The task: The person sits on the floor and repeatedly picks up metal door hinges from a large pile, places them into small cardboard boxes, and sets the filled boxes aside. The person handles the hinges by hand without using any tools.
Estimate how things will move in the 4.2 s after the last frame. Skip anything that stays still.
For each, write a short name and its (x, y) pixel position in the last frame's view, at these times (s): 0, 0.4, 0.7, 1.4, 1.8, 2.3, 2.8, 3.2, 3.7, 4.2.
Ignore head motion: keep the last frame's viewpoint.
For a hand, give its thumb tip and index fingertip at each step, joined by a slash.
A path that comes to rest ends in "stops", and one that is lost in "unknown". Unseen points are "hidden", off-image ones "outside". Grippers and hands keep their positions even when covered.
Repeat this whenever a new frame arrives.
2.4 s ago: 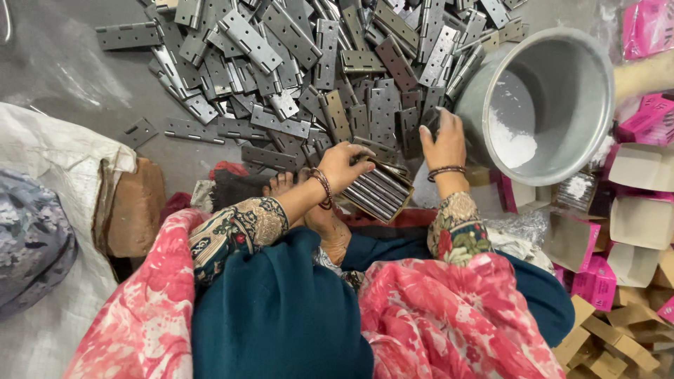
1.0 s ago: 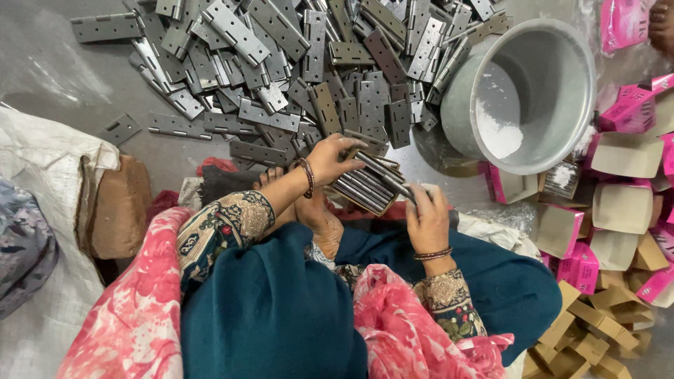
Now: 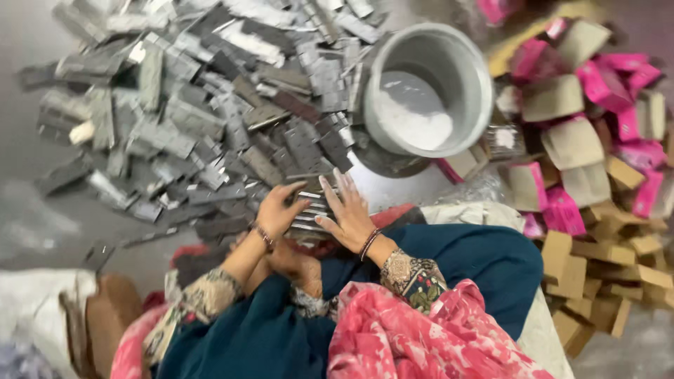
small brown cardboard box: hidden (574, 211) (576, 207) (353, 195) (325, 217) (326, 206) (319, 199) (318, 199) (324, 195) (325, 195)
steel door hinge: hidden hidden hidden hidden (338, 135) (347, 138) (368, 155) (315, 194) (317, 207) (314, 206)
left hand: (308, 204)/(304, 183) (312, 206)/(313, 181) (307, 208)/(310, 186) (344, 232)/(352, 212) (328, 254)/(328, 209) (309, 239)/(312, 231) (305, 231)/(307, 226) (305, 232)/(314, 221) (309, 229)/(314, 221) (305, 237)/(313, 223)
right hand: (314, 219)/(321, 175) (496, 144)/(514, 126) (530, 171)/(570, 161) (360, 184)/(356, 170) (330, 153)/(338, 133) (348, 171)/(353, 156) (374, 166)/(377, 135) (321, 197)/(329, 179) (326, 214)/(320, 201) (325, 216)/(321, 200)

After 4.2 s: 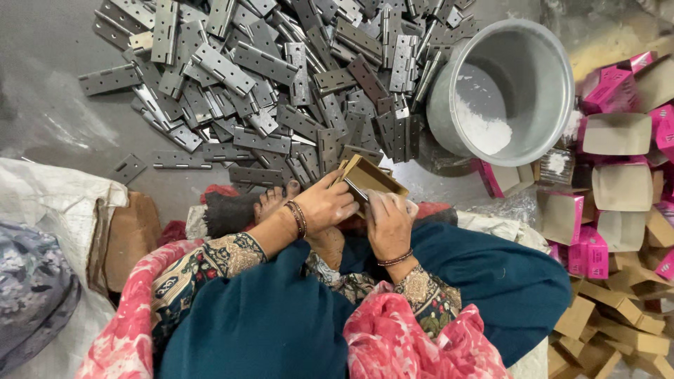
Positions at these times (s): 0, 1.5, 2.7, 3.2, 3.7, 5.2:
small brown cardboard box: (373, 186) (365, 192) stops
steel door hinge: (359, 194) hidden hidden (359, 222) stops
dark steel door hinge: (412, 137) (406, 173) (351, 201) (362, 218) stops
steel door hinge: hidden hidden hidden (399, 145) (415, 156) (363, 212)
steel door hinge: (388, 134) (388, 134) (388, 134) (388, 134) (388, 134) (413, 159)
right hand: (366, 208)/(369, 191) (402, 177)/(418, 169) (364, 216)/(350, 188) (389, 146)/(397, 133) (418, 180)/(417, 171) (412, 163)/(419, 162)

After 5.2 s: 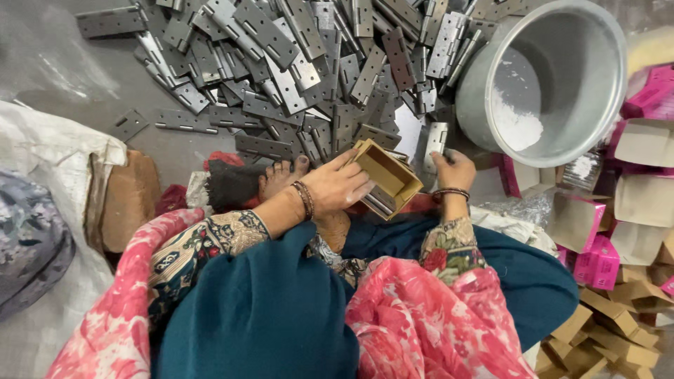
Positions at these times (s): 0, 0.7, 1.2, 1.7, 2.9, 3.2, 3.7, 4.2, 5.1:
steel door hinge: (435, 147) (385, 194) (385, 197) hidden hidden hidden hidden hidden hidden
dark steel door hinge: hidden hidden (435, 137) (388, 181) hidden hidden hidden hidden hidden
steel door hinge: hidden hidden hidden hidden (425, 118) (421, 152) (446, 149) (386, 184) hidden
left hand: (355, 196)/(372, 183) (350, 195)/(375, 179) (355, 192)/(376, 180) (352, 198)/(375, 179) (372, 204)/(392, 192) (371, 204)/(394, 190) (370, 202)/(403, 187) (368, 200)/(388, 185) (367, 191)/(388, 173)
right hand: (433, 152)/(440, 151) (413, 178)/(405, 172) (424, 158)/(448, 142) (403, 200)/(404, 183) (418, 133)/(432, 118) (417, 175)/(434, 162) (446, 162)/(443, 155) (400, 199)/(392, 178) (420, 166)/(437, 149)

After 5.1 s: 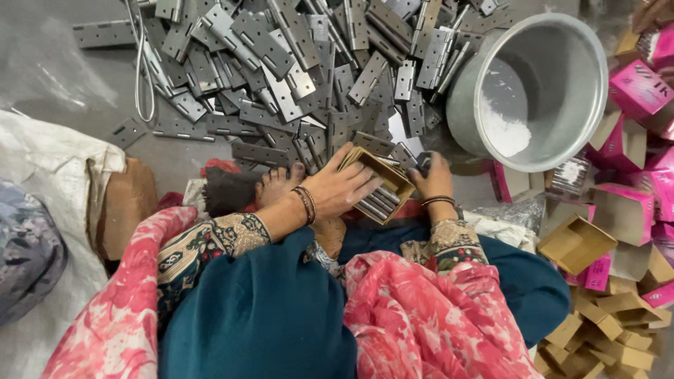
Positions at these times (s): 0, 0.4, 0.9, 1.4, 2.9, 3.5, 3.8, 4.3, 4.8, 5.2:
steel door hinge: (408, 160) (420, 161) (428, 171) (379, 171) hidden hidden hidden hidden hidden hidden
shiny steel door hinge: (404, 80) (404, 80) (404, 80) (404, 80) (404, 80) (404, 80) (402, 80) (403, 82) (413, 118) (397, 179)
left hand: (361, 194)/(382, 176) (359, 194)/(383, 178) (357, 197)/(380, 181) (352, 198)/(376, 178) (354, 197)/(377, 175) (355, 191)/(379, 166) stops
right hand: (413, 170)/(429, 153) (418, 175)/(429, 170) (432, 190)/(439, 180) (388, 192)/(390, 178) (402, 195)/(401, 184) (411, 100)/(419, 92) (397, 92)/(418, 86) (399, 96)/(416, 91) (430, 132)/(427, 132) (415, 197)/(422, 184)

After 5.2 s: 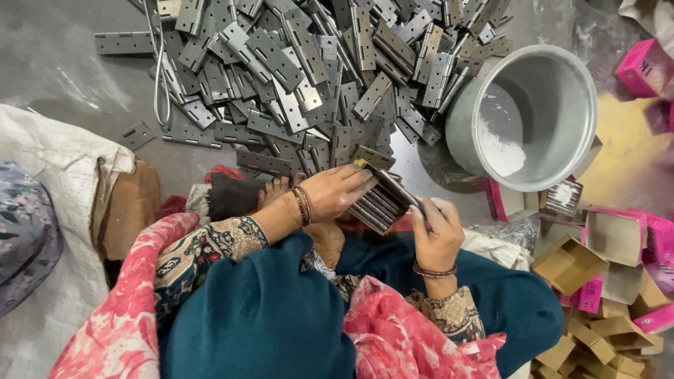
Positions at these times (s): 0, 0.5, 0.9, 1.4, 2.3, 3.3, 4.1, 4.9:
shiny steel door hinge: (398, 189) (393, 189) (389, 185) (383, 183) hidden hidden hidden hidden
steel door hinge: hidden hidden hidden (389, 82) (394, 187) (391, 184) hidden hidden
left hand: (354, 199)/(376, 179) (373, 174)/(371, 162) (372, 176)/(372, 162) (370, 182)/(374, 159) (372, 182)/(376, 160) (375, 184)/(374, 163) (377, 204)/(379, 150) (375, 204)/(371, 151)
right hand: (414, 208)/(422, 196) (402, 198)/(408, 185) (414, 174)/(413, 158) (385, 98)/(376, 81) (418, 221)/(418, 202) (401, 202)/(404, 185) (521, 159)/(528, 145) (472, 156)/(470, 149)

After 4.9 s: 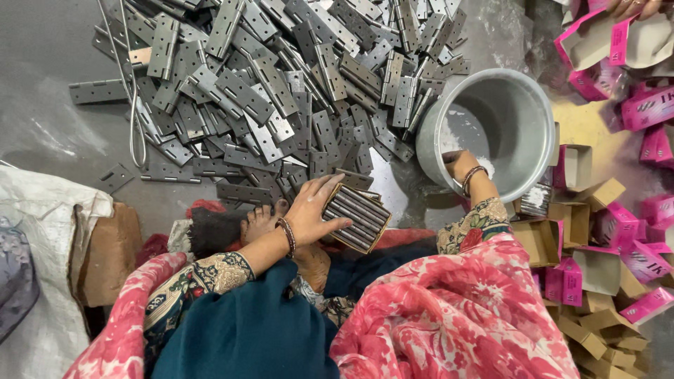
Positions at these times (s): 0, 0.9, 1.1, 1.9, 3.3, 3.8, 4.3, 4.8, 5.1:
small brown cardboard box: (355, 218) (344, 222) (347, 224) (494, 208) hidden hidden hidden hidden hidden
left hand: (348, 224)/(339, 174) (282, 166)/(297, 116) (273, 162)/(297, 116) (278, 155)/(304, 112) (275, 161)/(299, 106) (280, 159)/(306, 112) stops
right hand: (443, 166)/(440, 160) (350, 243)/(338, 224) (374, 257)/(358, 238) (470, 223)/(522, 190) (611, 154)/(618, 150) (449, 171)/(454, 158) (501, 160)/(505, 153) (564, 191)/(565, 190) (597, 194)/(610, 193)

